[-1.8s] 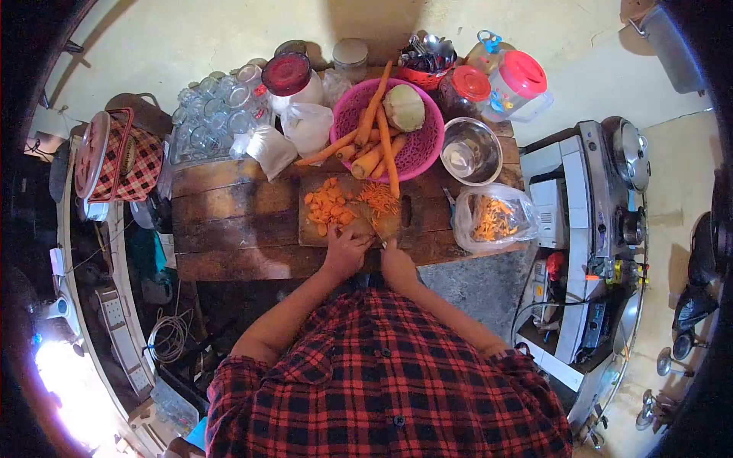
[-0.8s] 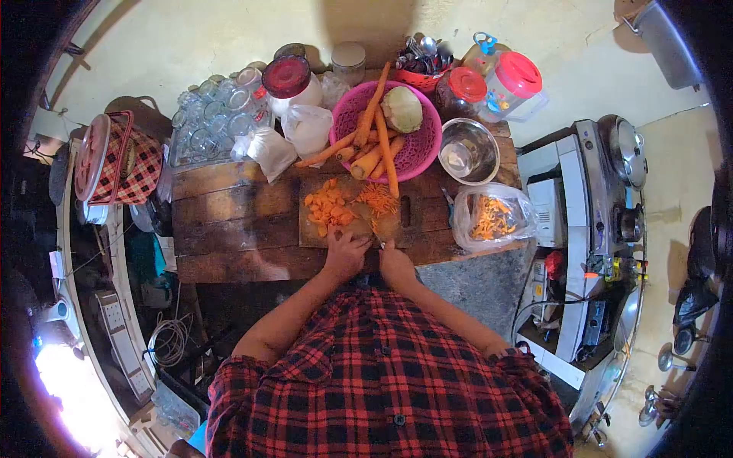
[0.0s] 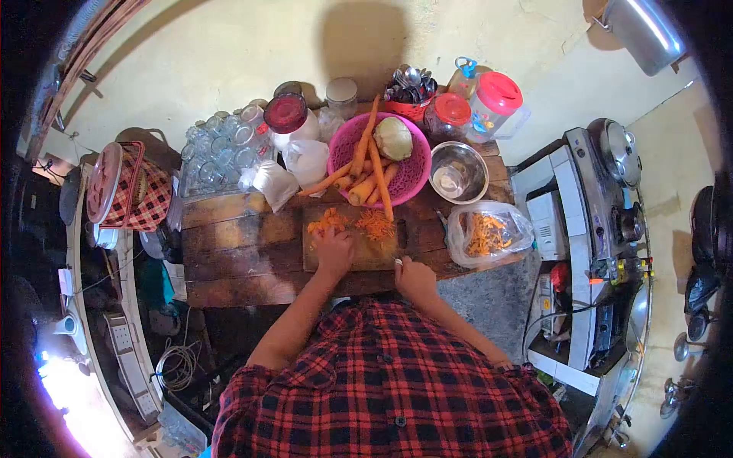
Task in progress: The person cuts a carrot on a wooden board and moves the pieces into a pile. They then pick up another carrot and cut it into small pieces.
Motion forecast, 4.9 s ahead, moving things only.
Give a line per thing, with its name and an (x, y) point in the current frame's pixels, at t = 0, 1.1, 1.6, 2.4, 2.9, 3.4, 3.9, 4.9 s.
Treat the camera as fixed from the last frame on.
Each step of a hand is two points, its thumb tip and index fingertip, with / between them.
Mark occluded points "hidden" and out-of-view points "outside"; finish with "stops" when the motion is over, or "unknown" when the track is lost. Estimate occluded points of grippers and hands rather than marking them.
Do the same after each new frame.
carrot slices: hidden (346, 244) (365, 257) (369, 257) (374, 253) hidden hidden hidden
left hand: (354, 246)/(351, 240) (366, 261)/(365, 256) (371, 274)/(372, 256) (367, 274)/(370, 257) (374, 275)/(373, 255) (348, 248)/(346, 240) (354, 249)/(353, 242) (362, 256)/(359, 246)
right hand: (398, 264)/(407, 266) (396, 270)/(405, 268) (394, 275)/(404, 275) (382, 268)/(390, 266) (386, 259)/(394, 255) (395, 264)/(404, 264) (398, 261)/(407, 262) (399, 268)/(408, 271)

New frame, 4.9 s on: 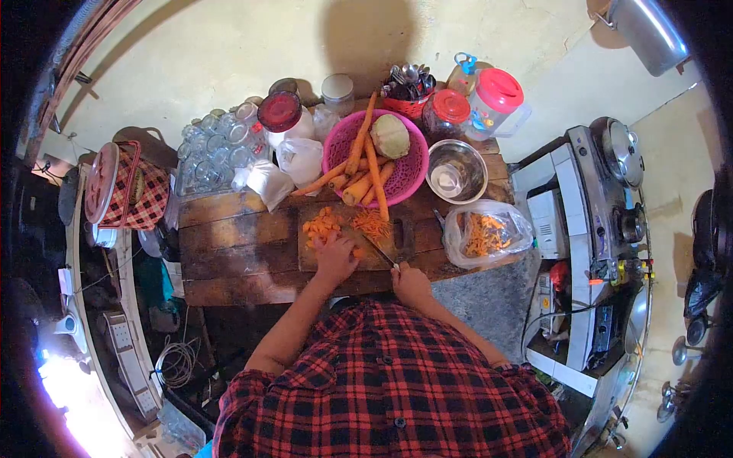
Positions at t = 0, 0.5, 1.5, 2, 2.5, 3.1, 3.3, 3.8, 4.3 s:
kitchen knife: (383, 253) (378, 256) (372, 257) (391, 252) (393, 270) (391, 259) (391, 263) (383, 256) (383, 254)
left hand: (357, 257)/(354, 246) (347, 251)/(341, 244) (340, 244)/(340, 236) (369, 259)/(367, 246) (361, 264)/(361, 256) (372, 269)/(376, 258) stops
right hand: (394, 269)/(403, 271) (387, 275)/(398, 275) (382, 274)/(392, 274) (402, 272)/(410, 272) (411, 282)/(422, 281) (402, 275)/(412, 276) (402, 280)/(412, 279) (392, 273)/(401, 271) (390, 269)/(398, 265)

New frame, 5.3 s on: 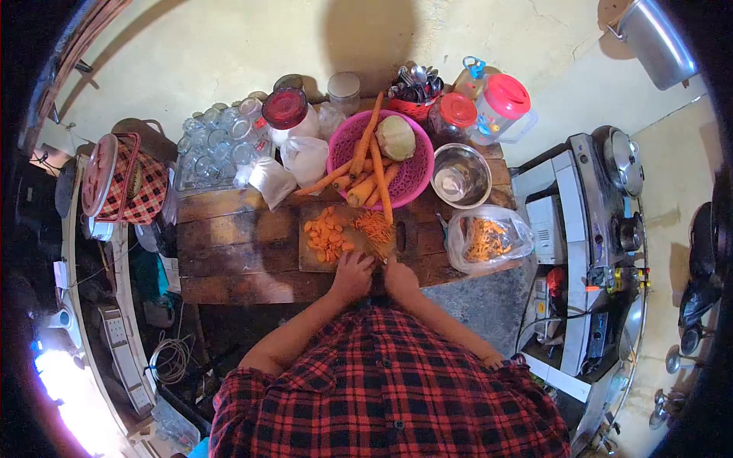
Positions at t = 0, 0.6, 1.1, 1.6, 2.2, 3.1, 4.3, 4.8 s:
kitchen knife: (379, 252) (381, 260) (378, 254) (395, 273) (388, 237) (388, 261) (382, 261) (380, 264)
carrot slices: hidden hidden hidden hidden (344, 244) (368, 258) stops
left hand: (370, 276)/(374, 263) (368, 279)/(374, 262) (371, 279)/(374, 261) (356, 254)/(353, 240) (350, 254)/(351, 247) (373, 270)/(374, 261) (366, 278)/(373, 261) (365, 277)/(372, 262)
right hand: (387, 269)/(394, 265) (388, 276)/(396, 276) (384, 267)/(391, 265) (411, 276)/(423, 277) (400, 245)/(412, 243) (398, 277)/(408, 276) (387, 277)/(398, 275) (384, 277)/(394, 278)

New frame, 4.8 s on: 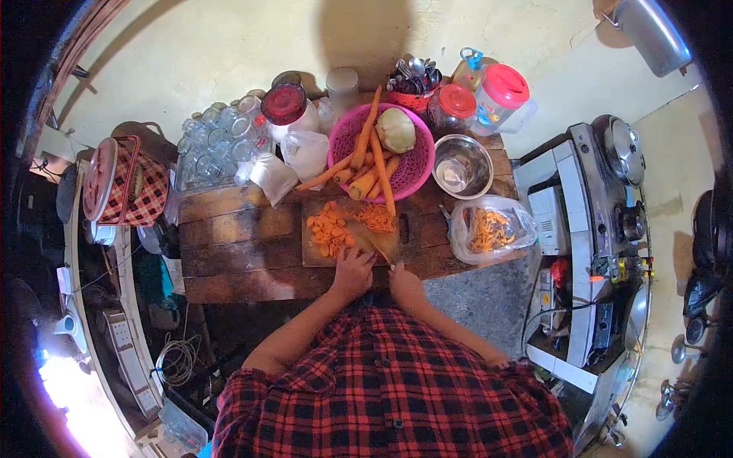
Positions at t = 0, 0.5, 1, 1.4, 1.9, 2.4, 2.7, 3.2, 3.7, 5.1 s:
kitchen knife: (384, 256) (377, 246) (381, 254) (381, 257) (380, 254) (393, 247) (392, 257) (390, 243) (396, 253) (383, 248)
carrot slices: hidden hidden hidden hidden hidden hidden hidden (348, 236) (379, 251) (376, 253)
left hand: (369, 271)/(376, 255) (369, 271)/(374, 257) (369, 268)/(372, 257) (366, 271)/(375, 257) (368, 270)/(373, 260) (362, 256)/(364, 242) (351, 243)/(347, 232) (350, 243)/(348, 239) (378, 260)/(376, 254) (375, 268)/(377, 254)
right hand: (388, 270)/(398, 271) (380, 258)/(391, 257) (384, 269)/(394, 267) (384, 272)/(395, 272) (382, 268)/(392, 269) (404, 262)/(413, 261) (407, 262)/(416, 260) (405, 252)/(414, 251) (408, 268)/(416, 270) (388, 260)/(398, 262)

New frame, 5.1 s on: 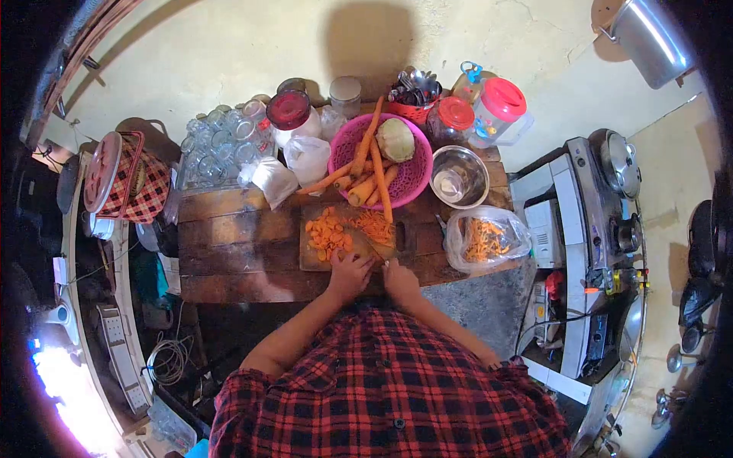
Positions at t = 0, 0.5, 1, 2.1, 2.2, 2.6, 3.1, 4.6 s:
left hand: (371, 273)/(374, 260) (366, 274)/(372, 260) (368, 274)/(372, 261) (367, 274)/(371, 261) (367, 275)/(370, 262) (367, 274)/(370, 262) (367, 273)/(370, 263) (347, 248)/(346, 241)
right hand: (384, 266)/(394, 268) (386, 271)/(397, 269) (387, 276)/(397, 276) (385, 278)/(395, 278) (380, 271)/(390, 271) (378, 269)/(389, 267) (381, 278)/(393, 277) (398, 261)/(407, 259)

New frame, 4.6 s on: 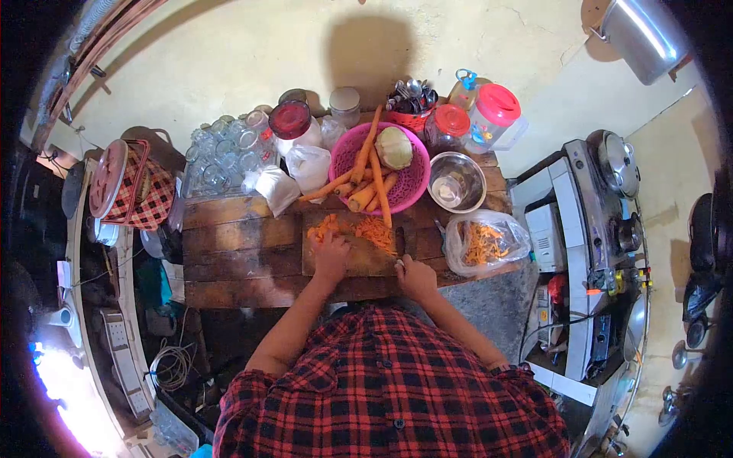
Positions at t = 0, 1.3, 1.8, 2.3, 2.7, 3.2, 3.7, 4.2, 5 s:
kitchen knife: (386, 254) (383, 262) (383, 265) (377, 257) (379, 260) (381, 267) (376, 261) (377, 266) (376, 268)
left hand: (348, 253)/(347, 246) (372, 276)/(372, 263) (368, 277)/(371, 265) (368, 278)/(372, 266) (369, 279)/(373, 266) (369, 277)/(372, 267) stops
right hand: (398, 265)/(407, 263) (392, 277)/(401, 276) (389, 279)/(398, 277) (381, 270)/(390, 267) (384, 274)/(394, 272) (386, 283)/(397, 280) (380, 274)/(390, 272) (382, 280)/(391, 278) (381, 281)/(390, 279)

